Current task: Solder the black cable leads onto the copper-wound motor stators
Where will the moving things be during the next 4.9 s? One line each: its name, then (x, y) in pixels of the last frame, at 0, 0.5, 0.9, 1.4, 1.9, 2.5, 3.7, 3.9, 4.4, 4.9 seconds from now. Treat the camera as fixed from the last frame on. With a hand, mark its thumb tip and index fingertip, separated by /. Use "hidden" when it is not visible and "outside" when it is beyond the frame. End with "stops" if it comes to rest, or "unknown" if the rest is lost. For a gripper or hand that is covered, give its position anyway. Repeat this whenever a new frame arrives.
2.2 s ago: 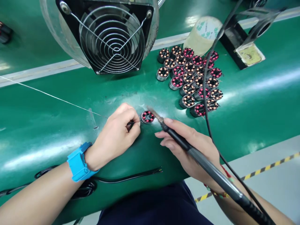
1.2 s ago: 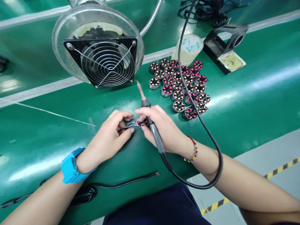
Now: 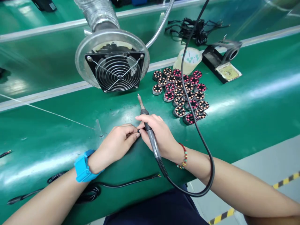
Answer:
soldering iron: (150, 133) (151, 132) (160, 127) (160, 130) (157, 148) (186, 108) (147, 140) (145, 141) (149, 144) (151, 142)
solder wire: (49, 112) outside outside outside hidden outside outside outside outside outside
pink-wound stator: (144, 127) (144, 127) (153, 122) (134, 109) stops
copper-wound stator: hidden hidden hidden hidden hidden (180, 107) (136, 136) (134, 139) (136, 143) (136, 140)
bundled black cable: (104, 151) (76, 171) (81, 168) (62, 116) stops
left hand: (139, 133)/(138, 140) (112, 109)/(112, 112) (66, 176)/(72, 166) (90, 127)/(94, 122) (126, 120)/(137, 121) (131, 146)/(131, 153) (127, 136)/(125, 147) (134, 138)/(129, 148) (121, 134)/(124, 141) (123, 135)/(123, 144)
right hand: (142, 129)/(134, 120) (145, 130)/(137, 119) (150, 123)/(148, 111) (144, 128)/(142, 115) (144, 140)/(133, 132) (185, 106)/(177, 98) (139, 139)/(133, 131) (134, 145)/(130, 132) (137, 147)/(131, 139) (136, 145)/(133, 136)

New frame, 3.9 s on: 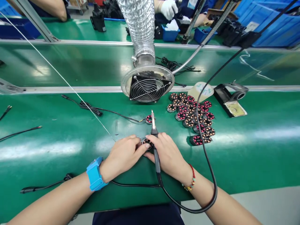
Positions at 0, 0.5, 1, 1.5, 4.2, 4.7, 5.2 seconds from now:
soldering iron: (156, 149) (161, 151) (164, 150) (165, 147) (168, 147) (168, 151) (167, 157)
solder wire: (61, 77) (64, 85) (68, 96) (69, 97) (29, 45) (29, 45) (56, 67)
copper-wound stator: (147, 144) (150, 147) (152, 145) (152, 141) (150, 140) (152, 140) (153, 141)
bundled black cable: (109, 182) (109, 182) (109, 182) (109, 182) (47, 190) (156, 160) (131, 167)
left hand: (147, 143)/(139, 151) (141, 136)/(139, 143) (143, 138)/(139, 145) (146, 146)/(141, 151) (145, 146)/(145, 162) unknown
right hand: (145, 149)/(145, 138) (149, 151)/(148, 143) (150, 149)/(151, 140) (151, 146)/(154, 135) (154, 147)/(155, 134) (153, 154)/(153, 133) (155, 153)/(153, 140)

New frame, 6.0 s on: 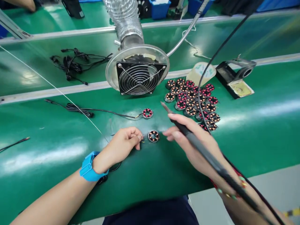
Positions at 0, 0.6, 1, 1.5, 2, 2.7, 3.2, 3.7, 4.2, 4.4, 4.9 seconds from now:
soldering iron: (197, 145) (187, 163) (186, 163) (187, 162) (158, 139) (158, 142) (160, 138) (181, 149) (195, 175) (195, 176) (193, 174)
solder wire: (56, 89) (72, 96) (79, 104) (81, 105) (68, 96) (25, 72) (4, 55) (68, 91) (92, 103) (94, 104) (96, 106)
bundled black cable: (104, 178) (104, 176) (106, 174) (106, 174) (103, 178) (100, 180) (98, 181) (104, 179) (134, 137) stops
right hand: (171, 132)/(165, 119) (167, 154)/(165, 148) (167, 153)/(164, 148) (167, 153)/(165, 144) (151, 133)/(143, 124) (149, 137)/(143, 130) (149, 136)/(145, 126) (164, 137)/(157, 124) (171, 162)/(170, 157) (171, 163)/(170, 158) (170, 161)/(169, 154)

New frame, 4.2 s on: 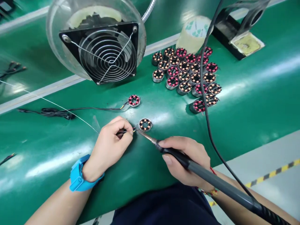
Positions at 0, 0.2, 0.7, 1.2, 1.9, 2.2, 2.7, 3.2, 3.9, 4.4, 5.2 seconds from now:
soldering iron: (192, 166) (192, 166) (190, 165) (163, 138) (152, 131) (150, 132) (155, 127) (155, 129) (185, 147) (190, 172) (183, 161)
solder wire: (52, 103) (57, 103) (58, 105) (53, 104) (40, 120) (40, 120) (45, 86) (47, 100) (51, 103) (63, 107) (62, 109)
bundled black cable: (122, 132) (122, 132) (122, 132) (122, 132) (96, 181) (96, 182) (99, 182) (99, 181) (126, 135) stops
left hand: (127, 133)/(130, 137) (127, 133)/(131, 136) (127, 132)/(130, 136) (128, 131)/(131, 135) (134, 126)/(134, 130) (133, 126)/(132, 130) (132, 131)/(138, 134) (129, 130)/(133, 135) (131, 132)/(136, 135) stops
right hand: (163, 154)/(160, 149) (164, 154)/(160, 150) (163, 152)/(158, 145) (149, 132)/(137, 123) (145, 129)/(132, 117) (142, 130)/(130, 122) (143, 130)/(136, 114) (147, 128)/(135, 116) (159, 137)/(149, 123) (162, 154)/(161, 152) (157, 148)/(147, 134)

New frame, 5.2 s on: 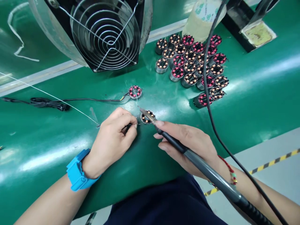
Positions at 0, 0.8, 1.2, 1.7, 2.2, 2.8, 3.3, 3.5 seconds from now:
soldering iron: (192, 156) (156, 120) (152, 124) (150, 121) (166, 109) (170, 114) (193, 122) (200, 127)
solder wire: (52, 96) (20, 104) stops
pink-wound stator: (135, 92) (135, 92) (135, 92) (135, 92) (135, 92) (143, 96) (143, 94) (139, 94)
copper-wound stator: (148, 117) (144, 117) (145, 120) (145, 118) (145, 116) (146, 105) (150, 107) (145, 106)
bundled black cable: (127, 129) (93, 177) (93, 176) (94, 182) (92, 182) (81, 203) (85, 194) (82, 190)
left hand: (131, 124)/(137, 129) (130, 123)/(131, 117) (133, 121)/(128, 125) (135, 119)/(136, 127) (131, 109)/(134, 117) (148, 105)/(139, 91) (145, 105)/(137, 92) (142, 104)/(133, 92)
right hand: (161, 142)/(152, 126) (149, 119)/(135, 111) (146, 125)/(133, 113) (141, 119)/(133, 114) (153, 107)/(145, 92) (168, 111)/(155, 97) (190, 112)/(169, 100) (193, 110)/(172, 100)

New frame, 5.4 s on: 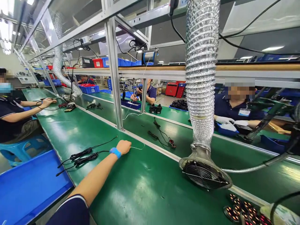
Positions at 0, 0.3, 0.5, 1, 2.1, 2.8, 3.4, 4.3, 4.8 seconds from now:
solder wire: (120, 131) (105, 122) (107, 124) (121, 135) (162, 149) (161, 150) (166, 157) (165, 151) (177, 154)
pair of bundled black cables: (83, 157) (81, 156) (81, 156) (95, 161) (145, 191) stops
left hand: (132, 147)/(130, 144) (113, 147)/(112, 143) (111, 145)/(110, 142) (122, 164)/(122, 166) outside (188, 222)/(189, 224) (198, 219)/(192, 222) outside (191, 217)/(189, 223)

